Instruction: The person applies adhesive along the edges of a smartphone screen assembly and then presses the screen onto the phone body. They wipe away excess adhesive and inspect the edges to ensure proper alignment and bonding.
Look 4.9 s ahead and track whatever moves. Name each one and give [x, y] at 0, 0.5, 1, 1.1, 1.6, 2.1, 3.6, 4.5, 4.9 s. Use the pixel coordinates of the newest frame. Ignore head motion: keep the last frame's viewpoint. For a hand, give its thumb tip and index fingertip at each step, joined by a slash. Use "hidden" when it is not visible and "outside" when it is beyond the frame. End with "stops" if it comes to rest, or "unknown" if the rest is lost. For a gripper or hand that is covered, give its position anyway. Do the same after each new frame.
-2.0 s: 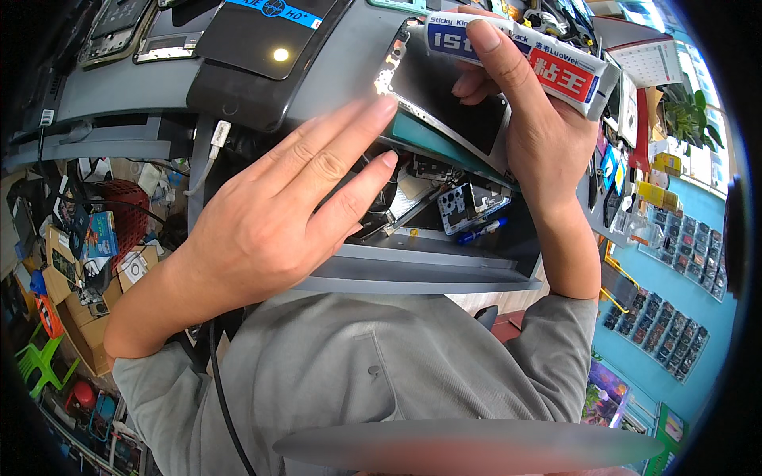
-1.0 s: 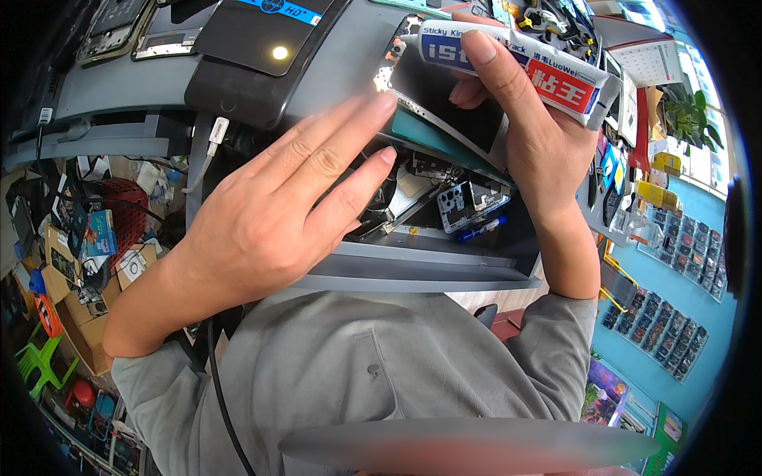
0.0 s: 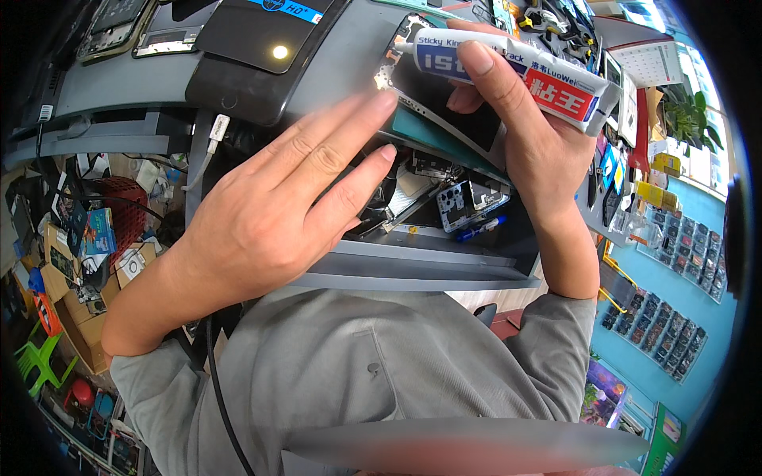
white, blue and red glue tube: [518, 74] [515, 79] [514, 83] [514, 85] [512, 90] [510, 95] [511, 108] [516, 112] [516, 113]
right hand: [474, 59]/[459, 33] [476, 62]/[460, 35] [468, 69]/[456, 41] [468, 70]/[456, 46] [467, 75]/[453, 49] [453, 88]/[439, 51] [457, 101]/[440, 62] [460, 106]/[446, 68] [462, 107]/[447, 68]

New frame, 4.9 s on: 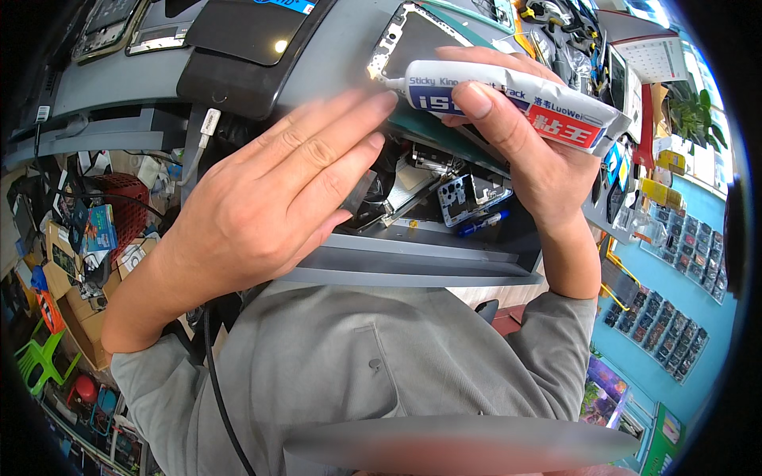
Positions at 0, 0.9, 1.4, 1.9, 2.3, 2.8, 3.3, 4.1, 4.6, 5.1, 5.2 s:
white, blue and red glue tube: [517, 102] [522, 111] [529, 120] [539, 138] [546, 154] [554, 167] [561, 178] [570, 193] [575, 201] stops
right hand: [459, 96]/[444, 56] [463, 106]/[451, 65] [472, 119]/[460, 75] [487, 137]/[478, 91] [498, 146]/[490, 106] [508, 161]/[502, 117] [519, 174]/[514, 129] [533, 189]/[529, 146] [543, 196]/[539, 154] [549, 197]/[544, 158] [550, 197]/[546, 159]

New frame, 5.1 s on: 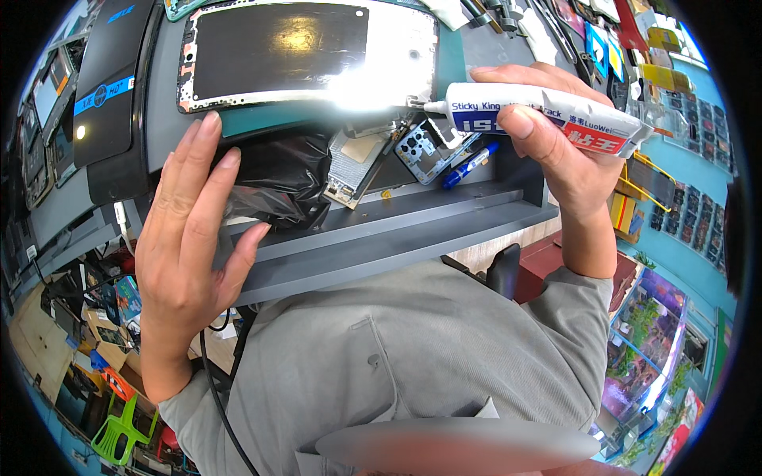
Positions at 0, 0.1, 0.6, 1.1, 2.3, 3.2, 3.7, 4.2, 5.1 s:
white, blue and red glue tube: [548, 115] [549, 115] [553, 111] [552, 96] [536, 62] [543, 62] [544, 55] [543, 44] [538, 25]
right hand: [496, 119]/[477, 70] [498, 119]/[480, 70] [502, 114]/[487, 67] [507, 95]/[498, 68] [509, 55]/[483, 48] [515, 57]/[494, 40] [511, 49]/[491, 39] [500, 46]/[495, 31] [498, 22]/[487, 14]

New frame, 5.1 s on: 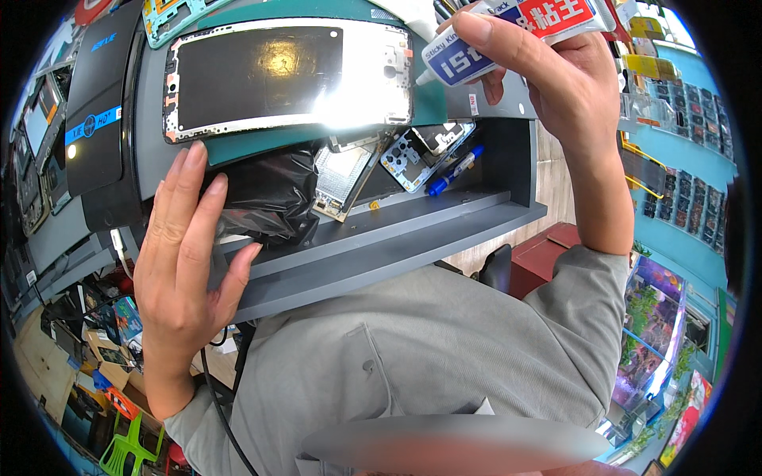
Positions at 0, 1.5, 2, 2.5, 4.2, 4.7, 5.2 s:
white, blue and red glue tube: [514, 31] [496, 5] [482, 2] [474, 1] outside outside outside
right hand: [473, 32]/[463, 23] outside/[457, 4] outside outside outside outside outside

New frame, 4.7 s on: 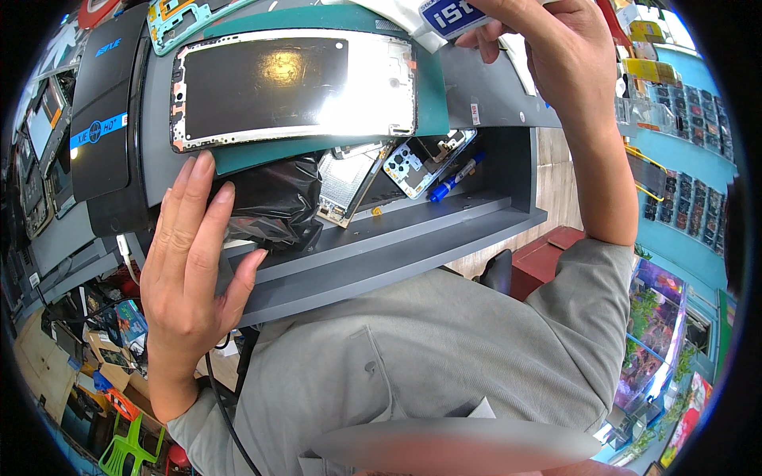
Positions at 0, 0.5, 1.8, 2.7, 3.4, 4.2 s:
white, blue and red glue tube: [469, 7] [476, 8] [188, 273] [255, 236] [444, 160] [559, 11]
right hand: outside outside [321, 298]/[280, 240] [286, 280]/[253, 216] [481, 204]/[481, 69] [542, 7]/[568, 4]

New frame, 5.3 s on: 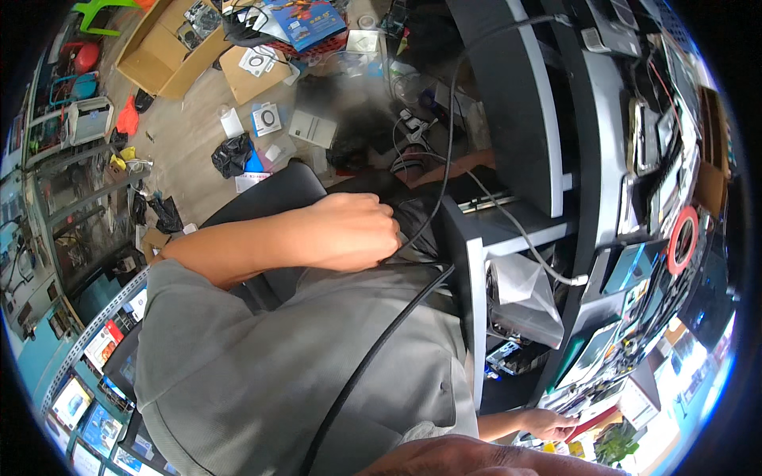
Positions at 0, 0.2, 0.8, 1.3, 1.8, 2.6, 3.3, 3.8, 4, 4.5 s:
phone screen with blue-striped black back: [631, 267] [631, 267] [631, 267] [631, 267] [631, 267] [638, 254] [641, 374] [629, 385] [625, 394] [587, 429]
left hand: [372, 255]/[373, 242] [370, 255]/[367, 244] [372, 238]/[370, 232] [549, 367]/[568, 360] [591, 323]/[650, 341] [623, 256]/[668, 209] [648, 350]/[656, 369] [622, 366]/[633, 379] [611, 376]/[627, 385] [645, 384]/[598, 401]
right hand: [578, 422]/[574, 419] [579, 420]/[575, 418] [580, 419]/[577, 413] [581, 419]/[587, 410] [572, 384]/[608, 383] [614, 354]/[638, 350] [610, 376]/[656, 349] [593, 387]/[654, 383] [591, 400]/[649, 400] [548, 446]/[618, 432]

